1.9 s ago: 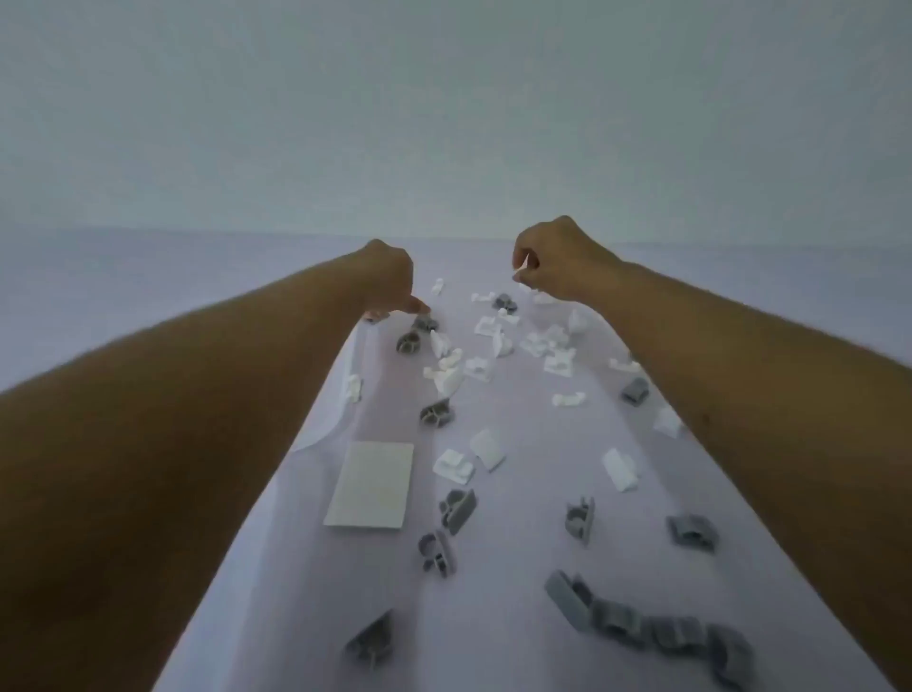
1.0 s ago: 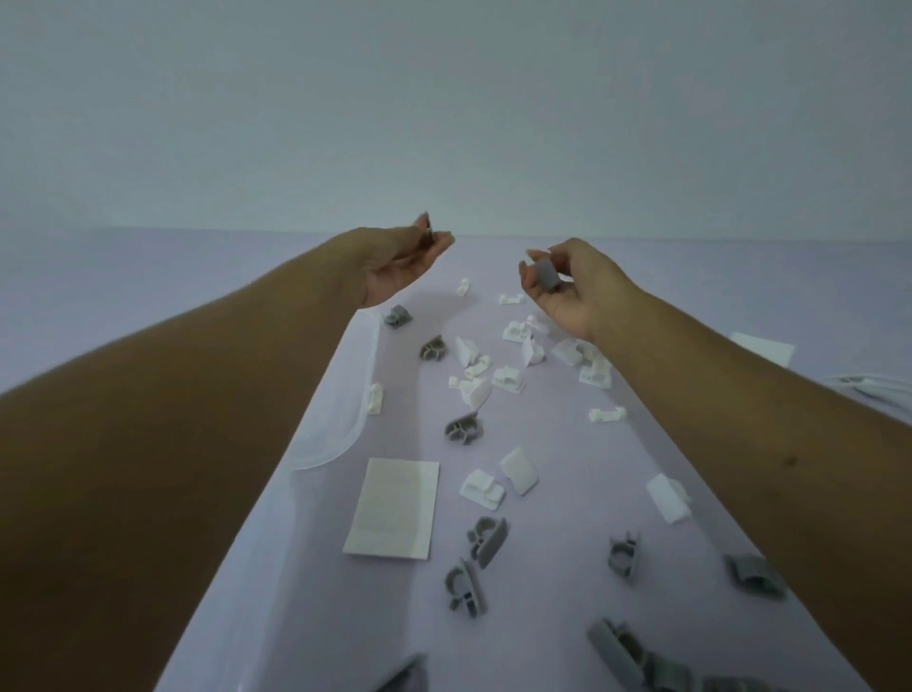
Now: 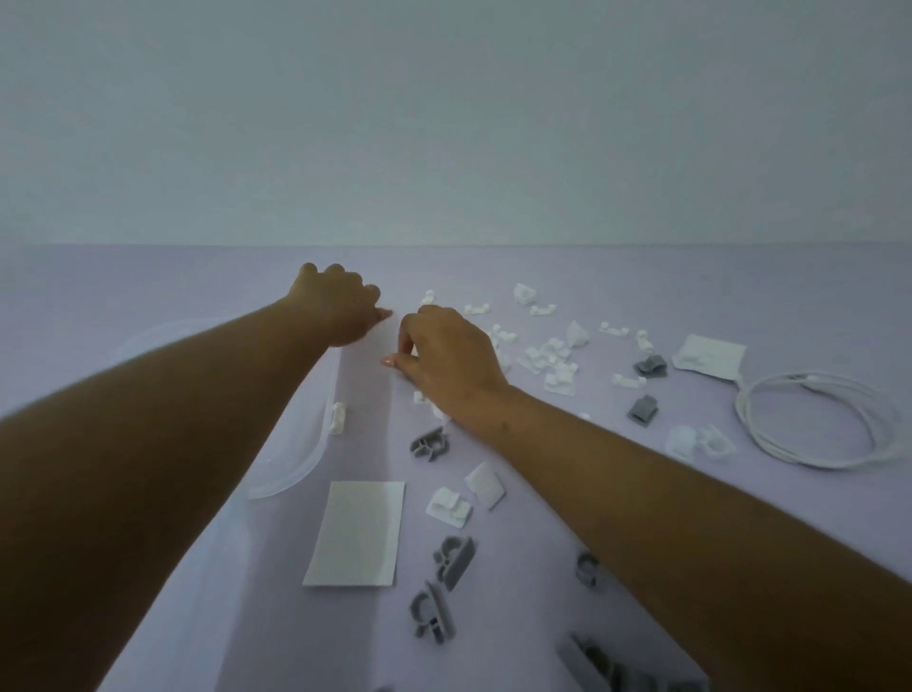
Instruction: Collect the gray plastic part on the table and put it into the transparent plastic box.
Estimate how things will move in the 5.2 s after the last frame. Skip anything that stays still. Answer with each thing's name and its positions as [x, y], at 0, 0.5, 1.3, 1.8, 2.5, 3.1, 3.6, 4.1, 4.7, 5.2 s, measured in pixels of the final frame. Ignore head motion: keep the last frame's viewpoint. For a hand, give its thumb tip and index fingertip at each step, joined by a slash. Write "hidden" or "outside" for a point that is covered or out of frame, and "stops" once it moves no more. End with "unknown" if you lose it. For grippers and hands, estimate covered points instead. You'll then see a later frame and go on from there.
gray plastic clip: [509, 329] [654, 286] hidden hidden hidden hidden hidden hidden hidden hidden
gray plastic clip: [394, 297] [445, 240] hidden hidden hidden hidden hidden hidden hidden hidden
gray plastic clip: [644, 410] [644, 410] [524, 344] [419, 287] hidden hidden hidden hidden hidden hidden
gray plastic clip: [651, 367] [651, 367] [664, 355] [698, 301] hidden hidden hidden hidden hidden hidden
gray plastic clip: [429, 444] [429, 444] [429, 444] [429, 444] [388, 437] [310, 423] hidden hidden hidden hidden
gray plastic clip: [587, 569] [587, 569] [587, 569] [587, 569] [583, 544] [627, 424] hidden hidden hidden hidden
gray plastic clip: [455, 561] [455, 561] [455, 561] [455, 561] [455, 561] [455, 561] [455, 561] [454, 554] [23, 678] hidden
left hand: [389, 288]/[362, 290] [444, 223]/[461, 240] [680, 375]/[644, 356] [407, 255]/[443, 269] [459, 425]/[422, 400] [311, 362]/[403, 361] [387, 674]/[346, 622] [382, 687]/[361, 647] outside outside
right hand: [384, 350]/[408, 350] [653, 249]/[640, 264] [654, 351]/[671, 352] [697, 263]/[673, 283] [560, 568]/[587, 530] [627, 404]/[607, 433] [472, 568]/[460, 531] [451, 577]/[458, 541] outside/[41, 646] outside

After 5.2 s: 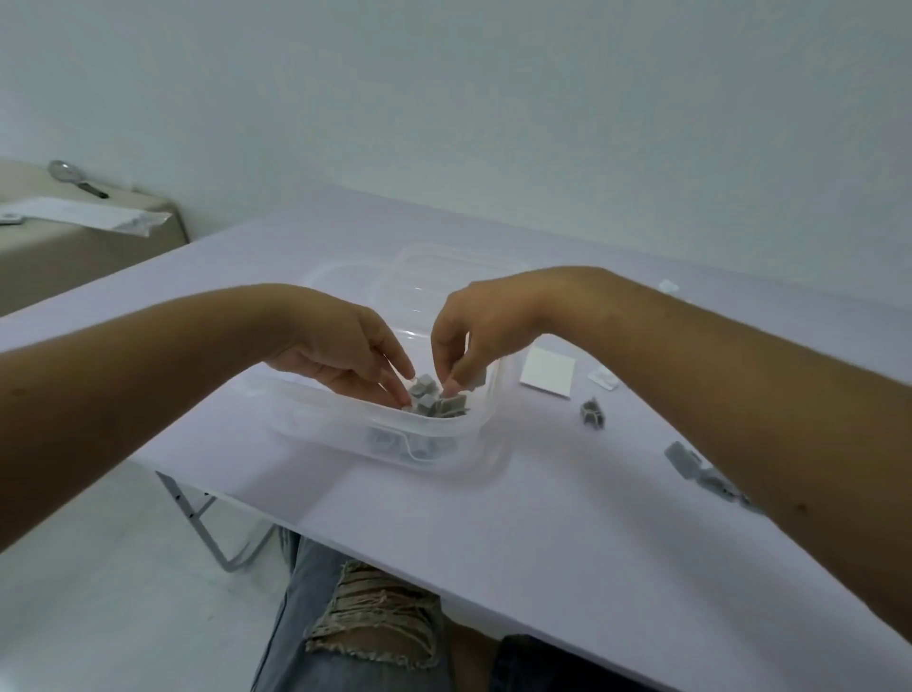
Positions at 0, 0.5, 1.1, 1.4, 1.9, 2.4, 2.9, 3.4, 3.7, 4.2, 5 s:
gray plastic clip: [591, 414] [591, 414] [638, 426] [664, 432] [663, 429] [662, 427] hidden hidden hidden hidden hidden
gray plastic clip: [683, 459] [683, 459] [771, 439] [816, 429] hidden hidden hidden hidden hidden hidden hidden
gray plastic clip: [717, 484] [717, 484] [717, 484] [717, 484] [709, 474] [683, 388] hidden hidden hidden hidden hidden
gray plastic clip: [751, 499] [751, 499] [751, 499] [751, 499] [751, 499] [751, 499] [736, 474] [719, 447] [706, 426] [645, 396] hidden
gray plastic clip: [787, 524] [787, 524] [787, 524] [787, 524] [786, 514] [824, 484] [850, 452] hidden hidden hidden hidden
gray plastic clip: [777, 456] [777, 456] [777, 456] [777, 456] [777, 456] [777, 456] [777, 456] [777, 456] [751, 443] hidden hidden
left hand: [380, 380]/[407, 379] [567, 335]/[558, 332] [607, 404]/[598, 393] [666, 404]/[684, 417] [735, 485]/[702, 448] [682, 382]/[698, 406] [792, 475]/[730, 440] [799, 472]/[747, 494] [710, 411]/[712, 453] [666, 362]/[680, 387] [388, 374]/[389, 392]
right hand: [441, 389]/[446, 380] [655, 339]/[653, 336] [664, 432]/[671, 431] [820, 392]/[815, 408] [772, 522]/[789, 506] [854, 479]/[868, 485] [868, 419]/[843, 441] [776, 444]/[793, 458] [762, 421]/[771, 428] [725, 389]/[732, 416] [441, 379]/[427, 383]

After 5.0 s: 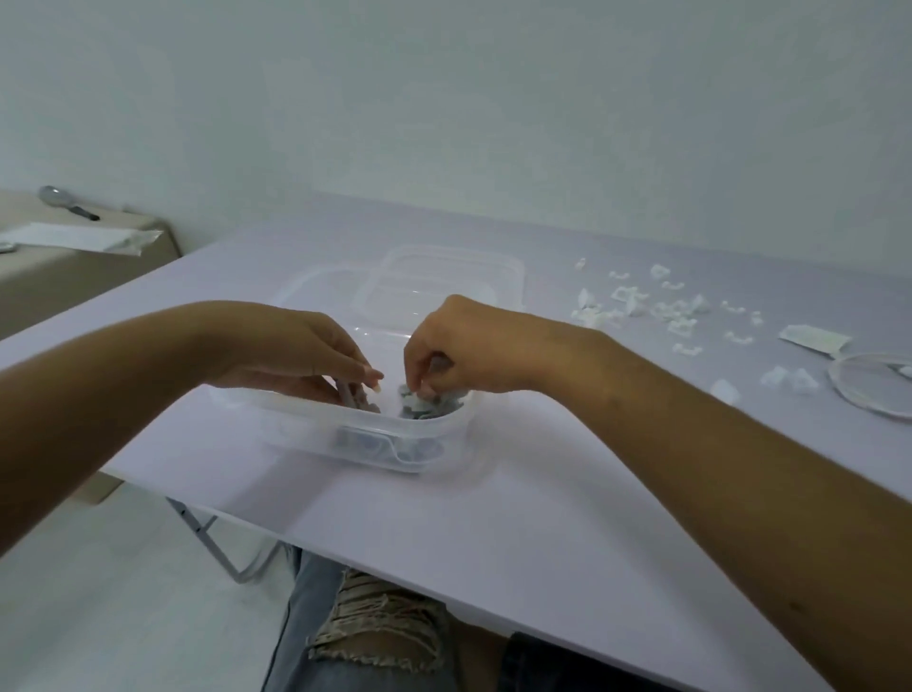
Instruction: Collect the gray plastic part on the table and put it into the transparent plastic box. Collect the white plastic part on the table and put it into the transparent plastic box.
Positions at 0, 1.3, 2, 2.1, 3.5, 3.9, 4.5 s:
white plastic clip: [725, 392] [636, 357] hidden hidden hidden hidden hidden
left hand: [372, 377]/[376, 395] [604, 356]/[583, 348] [605, 300]/[584, 295] [603, 309]/[587, 304] [590, 279]/[562, 286] [594, 246]/[608, 257] [657, 296]/[623, 285]
right hand: [426, 378]/[413, 384] [622, 360]/[626, 353] [617, 307]/[621, 298] [613, 311]/[616, 303] [617, 281]/[630, 289] [755, 236]/[736, 244] [678, 317]/[691, 313]

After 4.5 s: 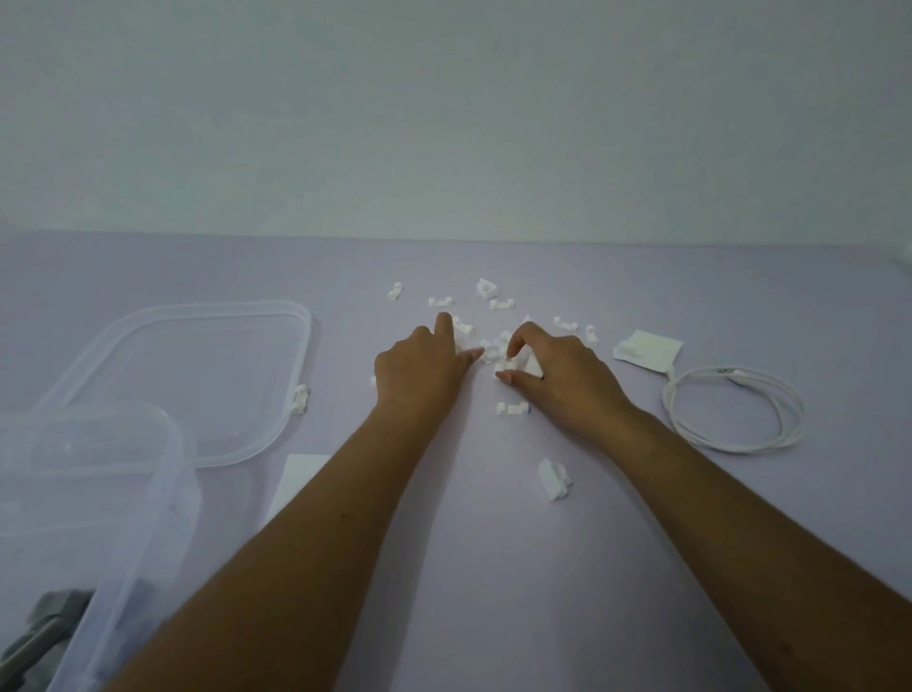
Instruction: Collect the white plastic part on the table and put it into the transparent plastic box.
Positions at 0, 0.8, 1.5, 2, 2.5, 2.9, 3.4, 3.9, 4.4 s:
left hand: [476, 337]/[438, 325] [455, 292]/[469, 315] [487, 329]/[464, 325] [405, 225]/[433, 254] outside [56, 513]/[55, 527] [37, 520]/[72, 521] [108, 534]/[115, 488] [374, 310]/[367, 330]
right hand: [500, 366]/[516, 355] [545, 290]/[533, 304] [509, 323]/[519, 327] [513, 254]/[510, 272] [129, 333]/[166, 345] [98, 459]/[102, 462] [106, 481]/[115, 461] [342, 270]/[352, 276] [630, 289]/[617, 288]

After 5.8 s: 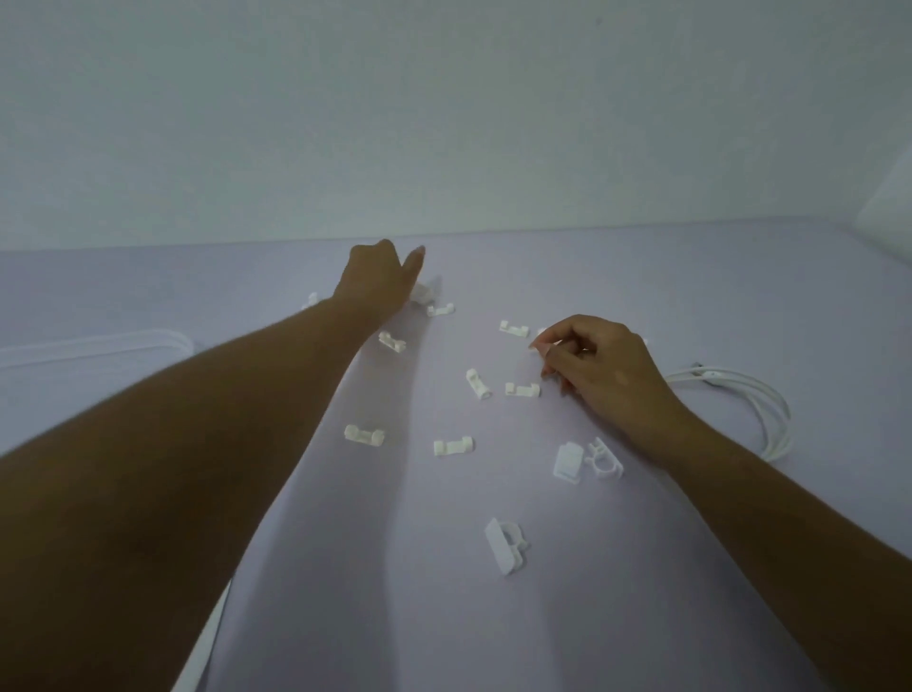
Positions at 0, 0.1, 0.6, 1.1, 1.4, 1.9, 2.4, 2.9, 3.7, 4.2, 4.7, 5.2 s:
white plastic clip: [504, 545] [504, 545] [504, 545] [504, 545] [504, 545] [389, 519] [214, 480] outside hidden hidden hidden hidden
white plastic clip: [569, 461] [569, 461] [569, 461] [569, 461] [569, 461] [569, 461] [504, 422] [35, 532] hidden hidden hidden hidden
white plastic clip: [604, 458] [604, 458] [604, 458] [594, 451] [618, 441] hidden hidden hidden hidden hidden hidden hidden
white plastic clip: [422, 294] [422, 294] [406, 258] hidden hidden hidden hidden hidden hidden hidden hidden hidden
small white plastic clip: [363, 435] [363, 435] [363, 435] [363, 435] [363, 435] [363, 435] [363, 435] [363, 435] [363, 435] [363, 435] [356, 432] [417, 414]
left hand: [418, 248]/[387, 279] [437, 265]/[395, 273] [403, 257]/[406, 270] [367, 282]/[350, 313] [482, 418]/[438, 469] [550, 515]/[489, 494] [245, 431]/[265, 477] outside outside outside [179, 478]/[228, 406] [177, 459]/[206, 420]
right hand: [547, 345]/[539, 347] [543, 348]/[534, 349] [574, 373]/[578, 384] [572, 463]/[603, 452] [614, 382]/[604, 421] [580, 374]/[577, 424] [504, 415]/[511, 405] outside outside [339, 432]/[336, 424] [347, 434]/[366, 409] [346, 434]/[331, 412]

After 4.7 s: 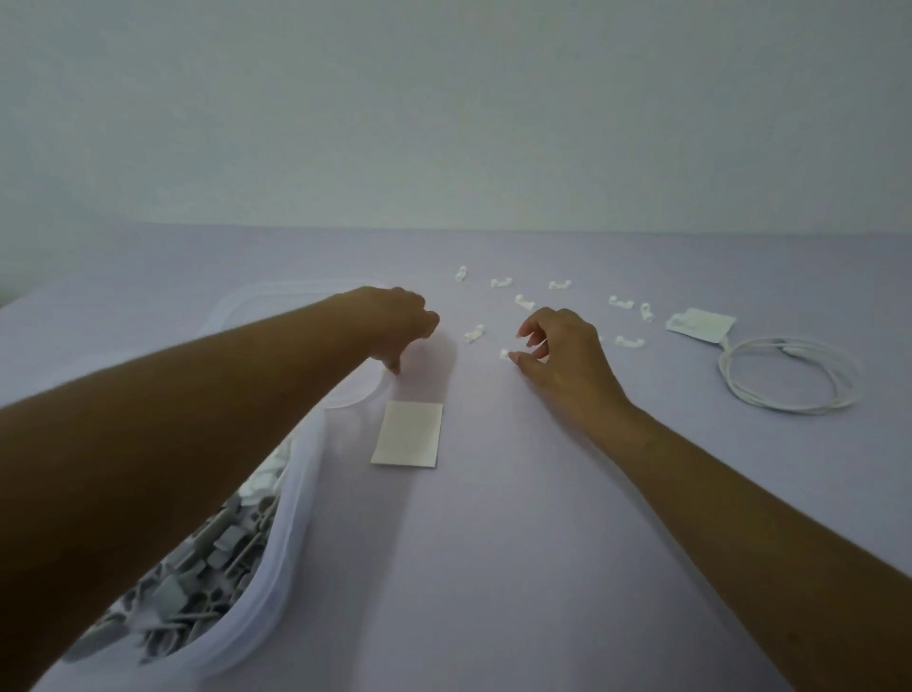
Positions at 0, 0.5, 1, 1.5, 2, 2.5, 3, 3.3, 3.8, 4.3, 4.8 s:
small white plastic clip: [509, 354] [556, 344] [602, 335] hidden hidden hidden hidden hidden hidden hidden hidden
small white plastic clip: [579, 369] [579, 369] [579, 369] [613, 351] [647, 334] hidden hidden hidden hidden hidden hidden
small white plastic clip: [475, 334] [475, 334] [475, 334] [475, 334] [475, 334] [479, 297] [484, 259] hidden hidden hidden hidden
small white plastic clip: [594, 333] [594, 333] [594, 333] [594, 333] [594, 333] [634, 313] [677, 292] hidden hidden hidden hidden
left hand: [400, 364]/[424, 327] [393, 356]/[407, 336] [413, 359]/[418, 344] [426, 340]/[430, 328] [448, 282]/[473, 271] [493, 302]/[467, 309] [480, 262]/[494, 272] [520, 245]/[508, 295] [553, 263]/[530, 297] [561, 250]/[544, 273] [580, 266]/[558, 266]
right hand: [510, 348]/[522, 335] [500, 356]/[490, 340] [598, 303]/[589, 315] [551, 364]/[570, 353] [650, 299]/[645, 314] [576, 346]/[597, 342] [681, 276]/[673, 292] [648, 285]/[670, 323] [626, 293]/[637, 327] [661, 265]/[668, 292] [650, 338]/[650, 312]

